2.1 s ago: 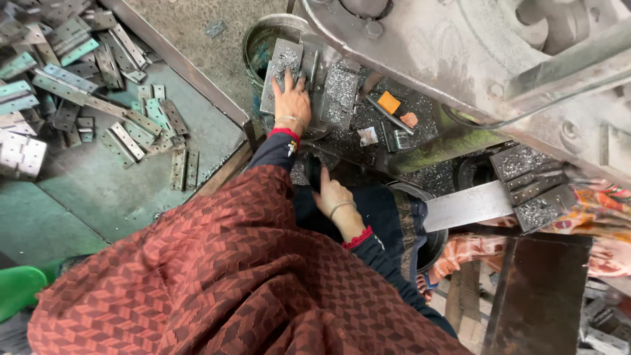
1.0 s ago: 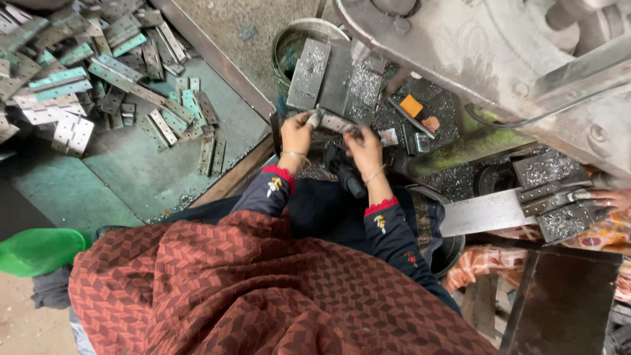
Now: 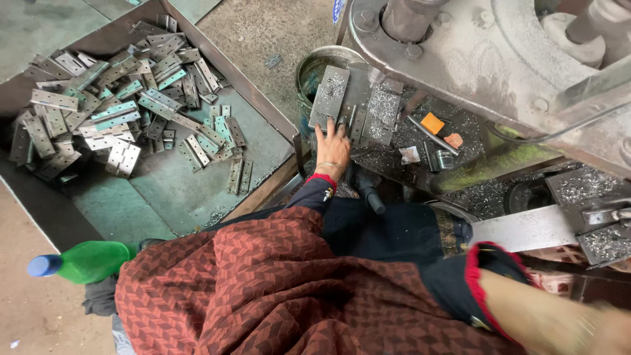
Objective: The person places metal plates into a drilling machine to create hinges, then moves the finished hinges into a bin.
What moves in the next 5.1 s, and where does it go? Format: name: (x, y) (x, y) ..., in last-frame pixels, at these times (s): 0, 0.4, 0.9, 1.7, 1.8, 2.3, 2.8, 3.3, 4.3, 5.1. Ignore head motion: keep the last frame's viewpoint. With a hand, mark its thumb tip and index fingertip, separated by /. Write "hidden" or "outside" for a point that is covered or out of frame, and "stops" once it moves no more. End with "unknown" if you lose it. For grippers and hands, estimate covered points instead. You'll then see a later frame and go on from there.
steel hinge: (353, 120) (357, 123) (353, 119) (359, 109) (357, 107) (356, 102) (359, 99) (359, 90) stops
steel hinge: (240, 177) (240, 177) (240, 177) (240, 177) (240, 177) (240, 177) (240, 177) (240, 177) hidden (237, 160)
black cloth-wrapped lever handle: (368, 190) (368, 190) (368, 190) (368, 190) (368, 190) (353, 185) (349, 193) (347, 191) (355, 196) (358, 194)
left hand: (347, 142)/(343, 137) (349, 144)/(345, 139) (346, 141)/(341, 138) (353, 128)/(349, 123) (353, 127)/(348, 122) (352, 126)/(349, 122) (353, 121)/(350, 118) (352, 115)/(350, 110) (259, 157)/(253, 143) (231, 168)/(224, 157)
right hand: (485, 188)/(527, 173) (386, 196)/(385, 174) (341, 199)/(337, 181) (375, 182)/(376, 158) (357, 182)/(360, 155) (355, 207)/(364, 175) (351, 212)/(361, 180) (351, 210)/(357, 178) (366, 210)/(357, 184) (368, 204)/(357, 181)

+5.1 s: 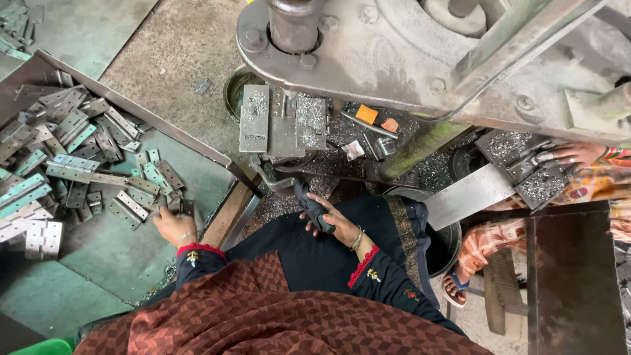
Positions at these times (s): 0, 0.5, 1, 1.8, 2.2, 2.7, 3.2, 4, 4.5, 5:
steel hinge: (180, 208) (270, 141) (282, 142) (284, 133) (284, 130) (280, 118) (283, 112) (283, 108) (282, 149) (275, 167)
black cloth-wrapped lever handle: (313, 207) (306, 210) (305, 205) (300, 193) (302, 206) (301, 207) (302, 208) (302, 200) (301, 199) (313, 205)
left hand: (179, 216)/(167, 207) (262, 151)/(248, 134) (286, 165)/(279, 155) (283, 150)/(280, 143) (284, 149)/(280, 144) (280, 144)/(278, 138) (280, 137)/(277, 131) (281, 139)/(278, 130) (282, 175)/(278, 168) (280, 174)/(276, 165)
right hand: (324, 215)/(309, 194) (321, 221)/(305, 199) (313, 221)/(305, 194) (305, 214)/(308, 179) (310, 229)/(313, 195) (309, 231)/(311, 196) (308, 231)/(310, 197) (306, 222)/(309, 189) (303, 217)/(306, 185) (308, 193)/(315, 170)

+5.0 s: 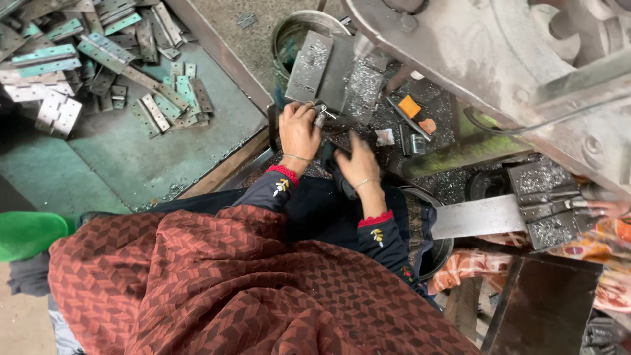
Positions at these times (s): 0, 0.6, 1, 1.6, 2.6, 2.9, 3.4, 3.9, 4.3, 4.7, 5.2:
steel hinge: (320, 113) (340, 93) (331, 88) (335, 74) (338, 66) (338, 64) (338, 57) (342, 58) (346, 50) (338, 29) hidden
black cloth-wrapped lever handle: (337, 166) (336, 162) (327, 160) (324, 165) (324, 164) (325, 163) (323, 163) (322, 173) (329, 157) (331, 160) (332, 163)
left hand: (318, 124)/(318, 113) (312, 108)/(314, 93) (324, 107)/(321, 102) (326, 95)/(323, 90) (327, 89)/(325, 81) (325, 92)/(325, 81) (326, 87)/(326, 76) (329, 88)/(328, 78) (333, 72)/(332, 62) (335, 48)/(333, 34) (214, 103)/(207, 84)
right hand: (336, 153)/(350, 132) (338, 118)/(337, 105) (324, 176)/(333, 147) (323, 185)/(333, 153) (323, 187)/(331, 155) (323, 186)/(334, 152) (322, 186)/(332, 152) (321, 196)/(330, 163) (331, 179)/(336, 150) (341, 177)/(337, 153) (333, 180)/(338, 153)

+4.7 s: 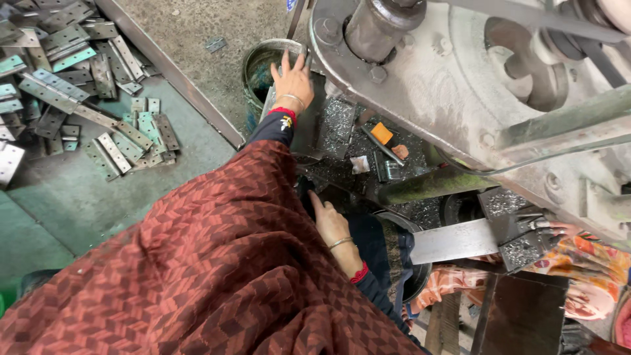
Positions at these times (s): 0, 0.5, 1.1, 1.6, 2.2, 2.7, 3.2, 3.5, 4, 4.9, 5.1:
steel hinge: hidden hidden hidden hidden hidden hidden (156, 162) (153, 154) (229, 138) (302, 130) (304, 129)
bunch of grey and teal hinges: (133, 141) (133, 141) (140, 144) (152, 138) (205, 148) (191, 146) stops
left hand: (306, 81)/(303, 66) (178, 141)/(169, 123) (150, 170)/(132, 164) (149, 150)/(133, 151) (195, 162)/(188, 150) (205, 169)/(196, 156) (155, 171)/(142, 165) (146, 171)/(129, 156) (200, 146)/(193, 134) (286, 131)/(289, 113) (310, 147)/(318, 136)

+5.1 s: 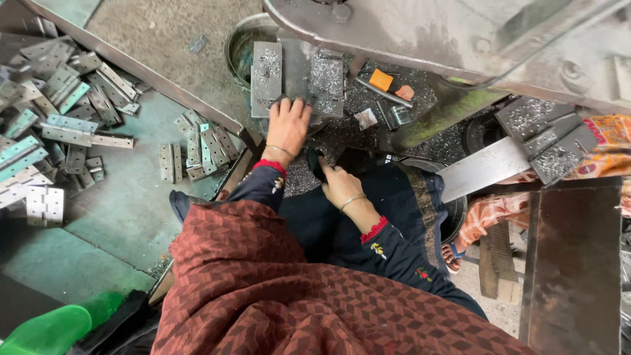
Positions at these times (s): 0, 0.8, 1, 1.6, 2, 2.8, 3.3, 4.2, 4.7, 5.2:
steel hinge: (294, 104) (303, 100) (300, 93) (301, 93) (301, 88) (302, 76) (300, 68) (303, 80) (304, 112) (303, 117)
black cloth-wrapped lever handle: (315, 165) (318, 162) (317, 162) (316, 163) (317, 173) (317, 166) (317, 168) (318, 165) (320, 167) (334, 167)
left hand: (305, 120)/(310, 107) (301, 120)/(300, 109) (299, 113)/(293, 108) (299, 111)/(295, 108) (299, 112)/(295, 106) (297, 98)/(295, 89) (297, 101)/(293, 90) (299, 113)/(296, 104) (298, 136)/(295, 126) (296, 116)/(292, 109)
right hand: (327, 186)/(322, 157) (326, 183)/(326, 152) (325, 187)/(326, 151) (327, 187)/(326, 151) (325, 198)/(325, 163) (328, 188)/(326, 154) (328, 189)/(326, 156) (327, 188)/(325, 153) (328, 189)/(328, 154) (332, 144)/(342, 114)

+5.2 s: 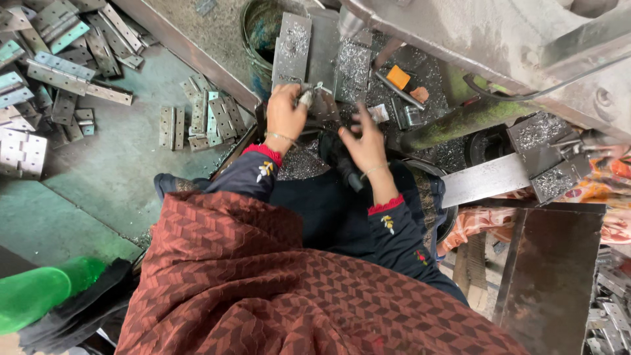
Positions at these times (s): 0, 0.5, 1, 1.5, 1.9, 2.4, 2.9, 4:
steel hinge: (317, 101) (343, 78) (313, 81) (315, 68) (317, 55) (318, 45) (319, 39) (321, 37)
steel hinge: (228, 117) (228, 117) (228, 117) (228, 117) (228, 117) (228, 117) (228, 117) (222, 100)
black cloth-wrapped lever handle: (338, 160) (338, 160) (332, 151) (322, 165) (321, 167) (320, 171) (324, 159) (328, 156)
left hand: (309, 98)/(307, 90) (311, 75)/(315, 60) (312, 105)/(306, 96) (310, 94)/(306, 88) (311, 82)/(308, 72) (308, 74)/(307, 65) (315, 76)/(310, 65) (229, 112)/(213, 99)
right hand: (341, 134)/(356, 104) (352, 99)/(357, 81) (326, 134)/(324, 111) (323, 189)/(327, 152) (321, 189)/(323, 155) (320, 191)/(322, 156) (324, 181)/(326, 148) (328, 175)/(329, 143)

